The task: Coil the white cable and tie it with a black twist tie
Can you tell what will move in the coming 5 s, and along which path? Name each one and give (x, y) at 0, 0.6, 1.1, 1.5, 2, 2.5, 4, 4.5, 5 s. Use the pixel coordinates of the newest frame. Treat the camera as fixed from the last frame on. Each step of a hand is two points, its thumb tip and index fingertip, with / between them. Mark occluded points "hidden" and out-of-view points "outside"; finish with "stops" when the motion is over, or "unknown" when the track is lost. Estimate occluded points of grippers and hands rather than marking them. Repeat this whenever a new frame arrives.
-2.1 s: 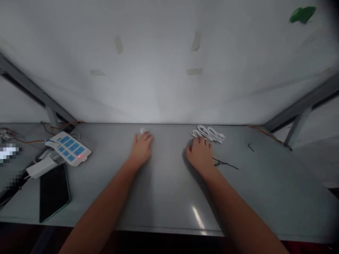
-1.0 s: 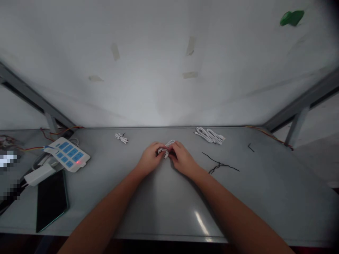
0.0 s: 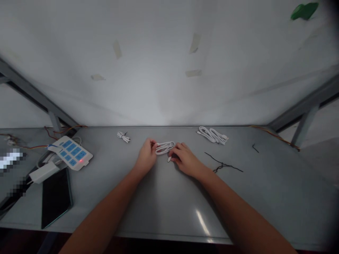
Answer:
left hand: (156, 144)/(156, 144) (159, 144)/(159, 141) (164, 151)/(166, 149) (167, 152)/(169, 150) (165, 150)/(166, 149) (165, 148)/(163, 150) (165, 147)/(163, 143) (167, 148)/(166, 145) (155, 139)/(150, 140)
right hand: (172, 157)/(170, 158) (171, 160)/(172, 161) (176, 149)/(173, 142) (174, 152)/(171, 149) (174, 149)/(170, 150) (174, 150)/(172, 152) (173, 164)/(166, 151) (175, 165)/(164, 151) (178, 157)/(172, 153)

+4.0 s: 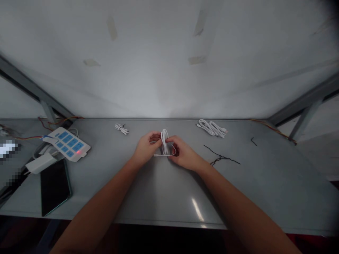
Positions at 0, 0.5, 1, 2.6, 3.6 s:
left hand: (164, 140)/(162, 136) (166, 141)/(165, 138) (154, 132)/(149, 132) (119, 120)/(119, 120) (169, 145)/(169, 143)
right hand: (172, 156)/(164, 144) (174, 157)/(163, 143) (176, 150)/(171, 145) (231, 119)/(225, 121) (176, 144)/(174, 142)

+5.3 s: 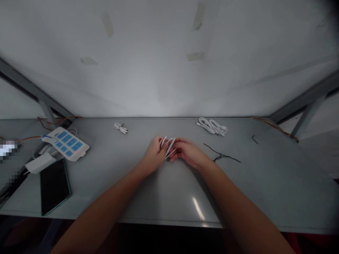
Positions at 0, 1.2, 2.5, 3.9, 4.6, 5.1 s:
white cable: (168, 147) (170, 146) (170, 143) (171, 143) (172, 144) (170, 139)
black twist tie: (216, 159) (216, 159) (216, 159) hidden (217, 162) (196, 136)
tangled black twist ties: (222, 155) (222, 155) (222, 155) hidden (217, 156) (213, 150)
right hand: (171, 145)/(169, 145) (170, 138)/(170, 143) (173, 137)/(175, 138) unknown

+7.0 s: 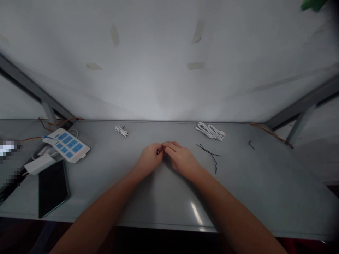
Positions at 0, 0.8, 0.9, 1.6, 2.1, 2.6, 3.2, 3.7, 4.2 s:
white cable: hidden (168, 148) (168, 148) (168, 152) (165, 155) (167, 147) (164, 146) (168, 150) (165, 143)
right hand: (173, 154)/(161, 153) (174, 144)/(174, 146) (174, 145)/(174, 147) (173, 150)/(168, 150) (171, 153)/(170, 155) (171, 148)/(174, 153) (174, 146)/(175, 149) (172, 148)/(172, 151) (178, 141)/(175, 137)

